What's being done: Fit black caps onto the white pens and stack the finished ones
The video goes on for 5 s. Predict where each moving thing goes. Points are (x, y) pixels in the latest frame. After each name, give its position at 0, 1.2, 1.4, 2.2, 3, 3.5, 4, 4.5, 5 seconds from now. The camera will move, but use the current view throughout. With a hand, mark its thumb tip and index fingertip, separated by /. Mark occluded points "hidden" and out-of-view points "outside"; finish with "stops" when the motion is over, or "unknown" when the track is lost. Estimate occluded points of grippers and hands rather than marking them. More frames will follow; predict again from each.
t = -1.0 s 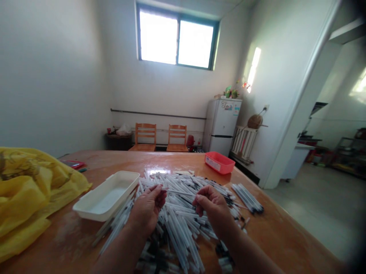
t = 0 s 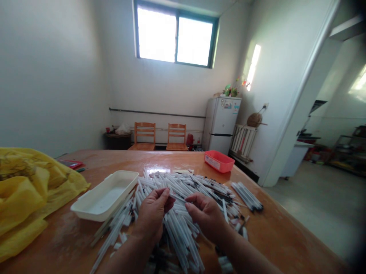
white pen: (178, 198) (178, 196) (179, 197) (182, 198) (247, 190) hidden hidden hidden hidden
left hand: (171, 190)/(169, 192) (169, 190)/(167, 186) (169, 191)/(168, 185) (172, 189)/(170, 182) (170, 187)/(168, 185) stops
right hand: (187, 205)/(185, 205) (191, 204)/(189, 206) (190, 208)/(190, 209) (192, 206)/(192, 207) (250, 193)/(251, 198) (247, 189)/(247, 185) (243, 193)/(243, 185) (246, 189)/(245, 184) (230, 202)/(230, 204)

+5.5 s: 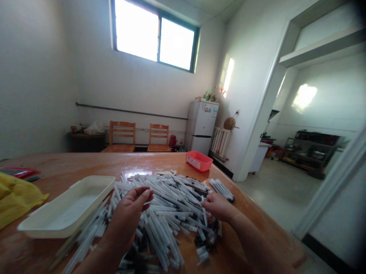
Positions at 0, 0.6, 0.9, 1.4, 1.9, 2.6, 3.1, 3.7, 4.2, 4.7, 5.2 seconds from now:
white pen barrel: (204, 212) (200, 200) (176, 195) (152, 186) (147, 185) (150, 184) (156, 185) (164, 195) (172, 196) (175, 198) (175, 199)
thin ink refill: hidden hidden hidden hidden hidden hidden (185, 192) (194, 183) (197, 177) (195, 178) (191, 181)
left hand: (152, 190)/(151, 190) (157, 194)/(157, 194) (168, 202)/(171, 199) (156, 193)/(157, 190) (152, 190)/(152, 189) (155, 191)/(154, 190) (159, 196)/(160, 196) (164, 203)/(167, 201) (170, 210)/(174, 208) (172, 213)/(178, 209) (171, 215)/(176, 211)
right hand: (203, 203)/(208, 210) (200, 192)/(203, 200) (178, 190)/(180, 199) (179, 188)/(179, 192) (198, 204)/(196, 205) (189, 206)/(187, 206) (185, 195)/(186, 198) (195, 183)/(192, 177) (200, 175)/(197, 173) (199, 175)/(195, 175) (194, 178)/(190, 178)

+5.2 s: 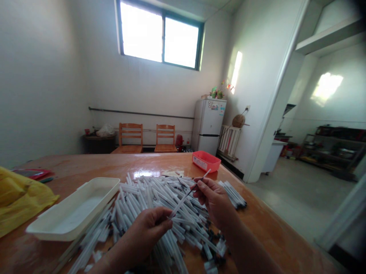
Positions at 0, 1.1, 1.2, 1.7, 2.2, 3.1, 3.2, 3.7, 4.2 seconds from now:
white pen barrel: (178, 207) (173, 203) (172, 202) (172, 202) (173, 202) (180, 207) stops
left hand: (174, 224)/(181, 219) (173, 218)/(178, 214) (172, 217)/(177, 213) (172, 216)/(176, 215) (173, 218)/(178, 214) (175, 224)/(180, 227) (175, 224)/(180, 226) (176, 225)/(180, 230) (175, 225)/(183, 226)
right hand: (200, 182)/(195, 182) (207, 207)/(206, 209) (211, 216)/(210, 217) (209, 224)/(210, 225) (206, 215)/(204, 216) (194, 195)/(191, 195) stops

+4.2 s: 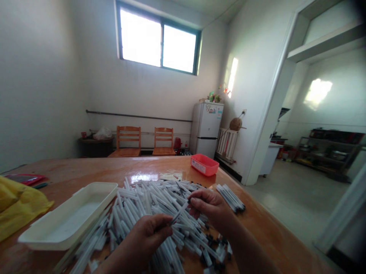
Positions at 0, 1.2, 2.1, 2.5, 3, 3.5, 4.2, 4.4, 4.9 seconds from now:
white pen barrel: (180, 212) (180, 216) (181, 214) (181, 215) (179, 213) (181, 213) (181, 213) (181, 212) (159, 202)
small black pen cap: (189, 201) hidden hidden hidden hidden hidden hidden hidden (160, 182)
left hand: (175, 231)/(182, 231) (175, 231)/(179, 235) (175, 230)/(179, 232) (175, 231)/(177, 234) (174, 230)/(178, 231) (175, 231)/(176, 236) (175, 230)/(178, 236) (180, 230)/(183, 234) (163, 205)/(164, 208)
right hand: (192, 202)/(189, 201) (190, 201)/(197, 212) (189, 200)/(193, 210) (189, 201)/(194, 212) (190, 198)/(190, 207) (190, 198)/(194, 208) (191, 199)/(193, 207) (190, 199)/(190, 207) (206, 222)/(204, 221)

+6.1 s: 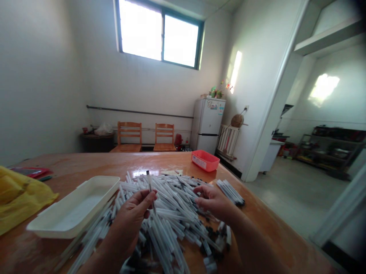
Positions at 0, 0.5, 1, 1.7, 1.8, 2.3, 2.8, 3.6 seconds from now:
white pen barrel: (152, 193) (145, 193) (149, 195) (154, 198) (154, 198) (158, 200) stops
small black pen cap: (148, 173) (128, 188) (130, 189) (136, 191) (136, 191) (136, 196) stops
left hand: (157, 193)/(157, 194) (154, 193)/(149, 193) (156, 194)/(151, 194) (162, 199)/(156, 197) (161, 200)/(156, 198) (163, 199)/(158, 199) (166, 200)/(158, 199) (166, 200)/(159, 199)
right hand: (196, 200)/(194, 196) (187, 200)/(189, 196) (180, 206)/(183, 202) (179, 211)/(179, 206) (179, 210)/(179, 205) (180, 205)/(181, 204) stops

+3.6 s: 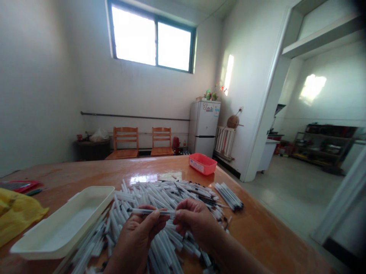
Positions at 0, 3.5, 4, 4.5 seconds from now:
right hand: (176, 214)/(177, 212) (228, 191)/(227, 184) (224, 196)/(226, 184) (239, 191)/(236, 184)

